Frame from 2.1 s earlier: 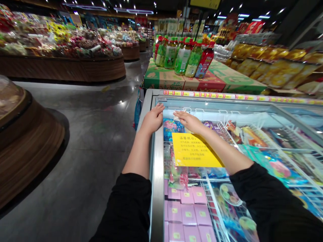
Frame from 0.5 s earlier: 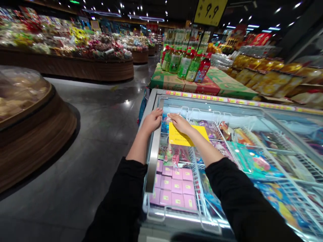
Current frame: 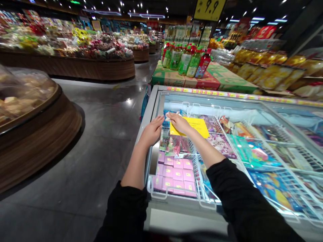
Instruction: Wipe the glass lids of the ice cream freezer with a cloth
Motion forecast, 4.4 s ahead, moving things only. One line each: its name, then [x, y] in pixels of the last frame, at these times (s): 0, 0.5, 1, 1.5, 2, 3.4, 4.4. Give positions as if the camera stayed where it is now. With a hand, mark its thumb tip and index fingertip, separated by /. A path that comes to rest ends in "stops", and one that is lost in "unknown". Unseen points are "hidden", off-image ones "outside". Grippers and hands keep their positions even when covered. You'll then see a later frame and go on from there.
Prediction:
small white cloth: [168, 118] [168, 120] [172, 123] [173, 124] [170, 119] [173, 134] [167, 143]
left hand: [160, 127]/[168, 120] [161, 124]/[168, 118] [161, 124]/[168, 118] [160, 124]/[167, 119] [160, 125]/[167, 119] [159, 133]/[166, 126] [155, 160]/[164, 145]
right hand: [171, 119]/[165, 114] [171, 124]/[165, 118] [174, 128]/[168, 121] [174, 129]/[169, 122] [174, 122]/[169, 116] [175, 137]/[168, 129] [171, 150]/[163, 140]

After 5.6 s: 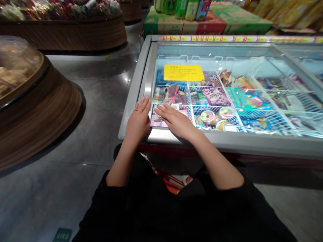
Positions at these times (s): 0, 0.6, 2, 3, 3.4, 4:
small white cloth: [158, 111] [158, 118] [184, 115] [178, 109] [185, 99] [181, 91]
left hand: [145, 116]/[154, 99] [145, 117]/[156, 100] [157, 123]/[170, 107] [163, 114]/[170, 100] [165, 113]/[170, 102] [166, 113]/[167, 103]
right hand: [163, 118]/[151, 110] [164, 122]/[153, 120] [190, 122]/[177, 114] [185, 119]/[173, 109] [189, 106]/[181, 98] [186, 99]/[177, 92]

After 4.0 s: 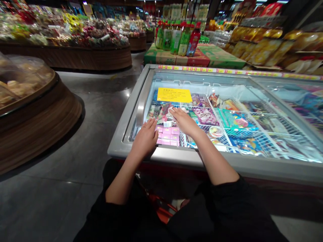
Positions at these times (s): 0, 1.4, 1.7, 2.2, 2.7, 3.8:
small white cloth: [172, 111] [164, 109] [171, 106] [171, 103] [172, 99] [163, 95]
left hand: [157, 131]/[159, 121] [158, 114]/[160, 107] [159, 102]/[162, 97] [154, 101]/[157, 94] [155, 104]/[158, 96] [154, 104]/[157, 97]
right hand: [176, 119]/[169, 111] [165, 114]/[160, 109] [171, 110]/[167, 104] [168, 107]/[166, 101] [170, 102]/[170, 96] [163, 97]/[160, 94]

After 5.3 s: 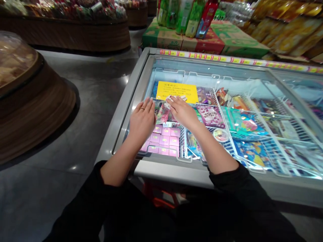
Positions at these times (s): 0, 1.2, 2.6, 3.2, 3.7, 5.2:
small white cloth: [171, 101] [178, 104] [165, 90] [161, 88] [166, 93] [164, 84]
left hand: [155, 114]/[157, 102] [142, 110]/[150, 93] [152, 92]/[155, 84] [148, 93]/[151, 84] stops
right hand: [170, 108]/[165, 100] [174, 111]/[170, 102] [165, 92]/[163, 86] [160, 90]/[159, 86] [163, 95]/[159, 91] [162, 85]/[161, 81]

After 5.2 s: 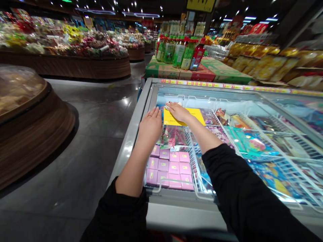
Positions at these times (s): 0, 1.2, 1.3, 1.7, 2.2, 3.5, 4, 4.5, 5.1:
small white cloth: [168, 108] [166, 104] [167, 104] [165, 108] [175, 104] [170, 97] [166, 100] [168, 99] [165, 97]
left hand: [158, 119]/[160, 110] [157, 120]/[160, 112] [157, 120]/[160, 111] [157, 120]/[160, 112] [157, 118]/[159, 109] [157, 103]/[162, 96] stops
right hand: [167, 109]/[165, 105] [165, 107]/[162, 103] [167, 106]/[165, 101] [166, 111]/[164, 106] [170, 105]/[170, 103] [169, 101]/[167, 97] [167, 103]/[164, 99] stops

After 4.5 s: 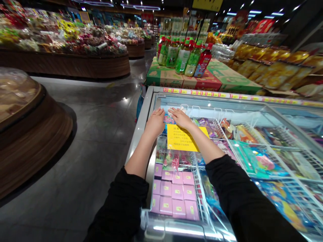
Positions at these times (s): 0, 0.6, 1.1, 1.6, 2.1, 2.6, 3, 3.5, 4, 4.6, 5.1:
small white cloth: [172, 112] [168, 110] [172, 113] [181, 113] [174, 106] [169, 105] [175, 108] [176, 104] [170, 102] stops
left hand: [160, 120]/[166, 111] [159, 120]/[166, 112] [160, 119]/[165, 111] [160, 120]/[165, 112] [160, 120]/[165, 112] [160, 120]/[165, 112] [160, 120]/[166, 111] [160, 120]/[166, 112] [161, 120]/[166, 110] [161, 109]/[165, 101] [161, 109]/[164, 100]
right hand: [172, 115]/[169, 110] [170, 114]/[167, 109] [172, 119]/[169, 113] [178, 116]/[175, 111] [173, 109]/[171, 105] [169, 109]/[166, 105] [173, 112]/[171, 107] [174, 107]/[172, 103] [169, 104]/[168, 100] [167, 105]/[166, 102] [167, 106]/[164, 102]

